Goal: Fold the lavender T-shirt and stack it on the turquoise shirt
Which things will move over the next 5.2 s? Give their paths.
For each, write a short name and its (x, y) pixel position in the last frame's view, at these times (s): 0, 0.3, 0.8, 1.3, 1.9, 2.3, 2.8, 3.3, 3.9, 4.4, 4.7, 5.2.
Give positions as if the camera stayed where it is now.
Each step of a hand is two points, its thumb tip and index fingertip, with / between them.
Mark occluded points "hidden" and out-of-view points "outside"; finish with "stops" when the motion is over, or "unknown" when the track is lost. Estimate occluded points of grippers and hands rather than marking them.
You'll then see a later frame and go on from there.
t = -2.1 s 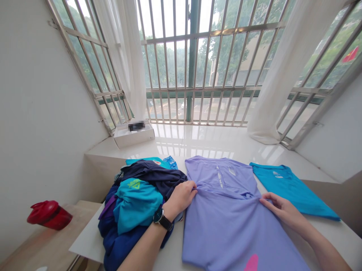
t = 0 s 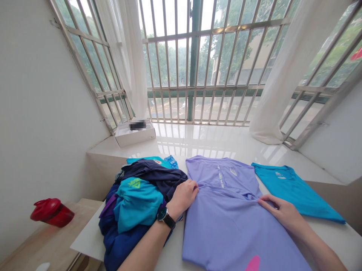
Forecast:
left hand: (197, 188)/(198, 189) (199, 190)/(199, 190) (198, 188)/(198, 190) (198, 188)/(198, 190) (206, 192)/(206, 188) (207, 192)/(208, 194) (205, 187)/(206, 188) (207, 193)/(207, 193) (205, 189)/(206, 190) (203, 188)/(204, 190) (202, 190)/(202, 190) (202, 191)/(201, 191)
right hand: (257, 200)/(258, 202) (256, 200)/(258, 202) (256, 200)/(260, 204) (259, 199)/(262, 204) (263, 207)/(261, 206) (264, 203)/(262, 205) (262, 199)/(261, 205) (261, 199)/(258, 202) stops

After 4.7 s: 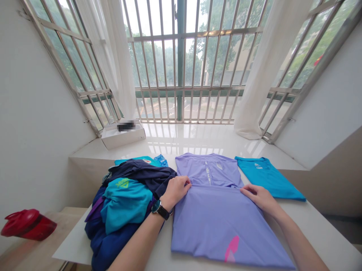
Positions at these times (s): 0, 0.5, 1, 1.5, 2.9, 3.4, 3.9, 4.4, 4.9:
left hand: (190, 185)/(190, 185) (190, 186)/(189, 186) (190, 186)/(189, 186) (190, 186)/(189, 186) (207, 216)/(203, 194) (206, 216)/(202, 192) (206, 213)/(201, 192) (205, 210)/(199, 190) (205, 209)/(199, 188)
right hand: (239, 189)/(241, 194) (240, 189)/(241, 194) (239, 190)/(242, 193) (239, 190)/(242, 194) (229, 219)/(230, 199) (230, 220)/(230, 199) (233, 218)/(232, 199) (231, 219)/(230, 200) (241, 217)/(243, 200)

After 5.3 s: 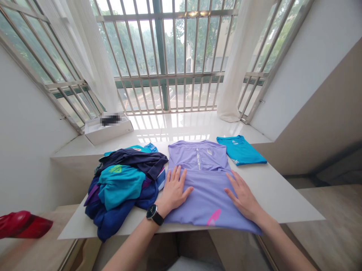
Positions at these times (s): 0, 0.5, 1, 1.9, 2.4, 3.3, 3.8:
lavender T-shirt: (204, 184) (204, 195) (210, 184) (201, 171) (199, 170) (205, 172) (205, 172)
left hand: (191, 190)/(185, 172) (158, 233)/(180, 221) (172, 180)/(174, 183) (171, 155)/(170, 155) (190, 170)/(186, 160) (189, 167)/(186, 160) (165, 157)/(169, 156)
right hand: (226, 191)/(226, 176) (261, 235)/(242, 220) (262, 184)/(257, 180) (222, 152)/(222, 154) (206, 173)/(208, 161) (201, 158)/(197, 156) (177, 157)/(174, 152)

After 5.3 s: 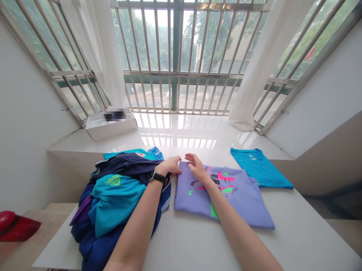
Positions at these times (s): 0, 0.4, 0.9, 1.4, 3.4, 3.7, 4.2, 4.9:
lavender T-shirt: (219, 190) (219, 192) (217, 189) (222, 194) (202, 183) stops
left hand: (180, 172)/(182, 162) (202, 177)/(195, 164) (199, 179)/(194, 166) (208, 201)/(200, 185) (218, 222)/(217, 208) (227, 231)/(217, 207) (227, 217)/(217, 206) (212, 195)/(211, 195)
right hand: (189, 164)/(186, 155) (223, 180)/(221, 172) (224, 183)/(223, 176) (239, 198)/(237, 198) unknown

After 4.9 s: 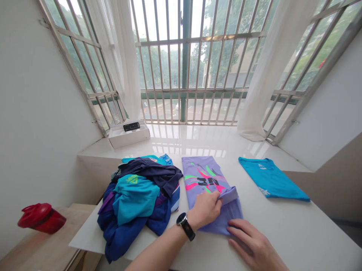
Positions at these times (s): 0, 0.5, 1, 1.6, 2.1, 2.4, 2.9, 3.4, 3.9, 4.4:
lavender T-shirt: (208, 190) (208, 187) (207, 185) (209, 188) (207, 188) (210, 191) (217, 209) stops
left hand: (220, 200)/(219, 201) (219, 199)/(221, 201) (224, 211)/(224, 209) (208, 230)/(215, 232) (212, 225)/(213, 207) (211, 242)/(217, 220) (211, 270)/(215, 255) (203, 256)/(208, 258) (203, 251)/(205, 252) (202, 248)/(208, 248)
right hand: (232, 240)/(226, 230) (234, 225)/(230, 223) (232, 212)/(235, 212) (249, 227)/(241, 225) (225, 214)/(220, 202) (225, 229)/(220, 207) (232, 266)/(228, 232) stops

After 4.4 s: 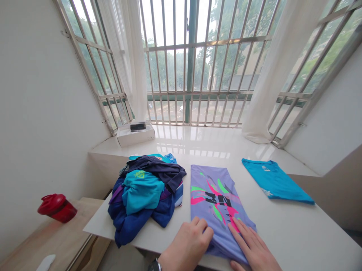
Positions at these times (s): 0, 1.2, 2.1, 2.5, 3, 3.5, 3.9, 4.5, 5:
lavender T-shirt: (218, 205) (218, 205) (217, 213) (217, 216) (217, 212) (217, 206) (216, 204) (216, 201) (217, 200)
left hand: (204, 240)/(209, 240) (203, 247)/(209, 250) (207, 263)/(212, 260) (207, 262)/(214, 264) (206, 233)/(210, 236) (203, 207)/(202, 209) (200, 207)/(196, 204) (193, 201)/(192, 201) (214, 215)/(216, 202)
right hand: (233, 257)/(229, 227) (232, 257)/(228, 225) outside/(229, 248) outside/(230, 253) (250, 254)/(240, 246) (234, 217)/(227, 214) (235, 212)/(231, 209) (234, 208)/(239, 218) (235, 209)/(238, 213)

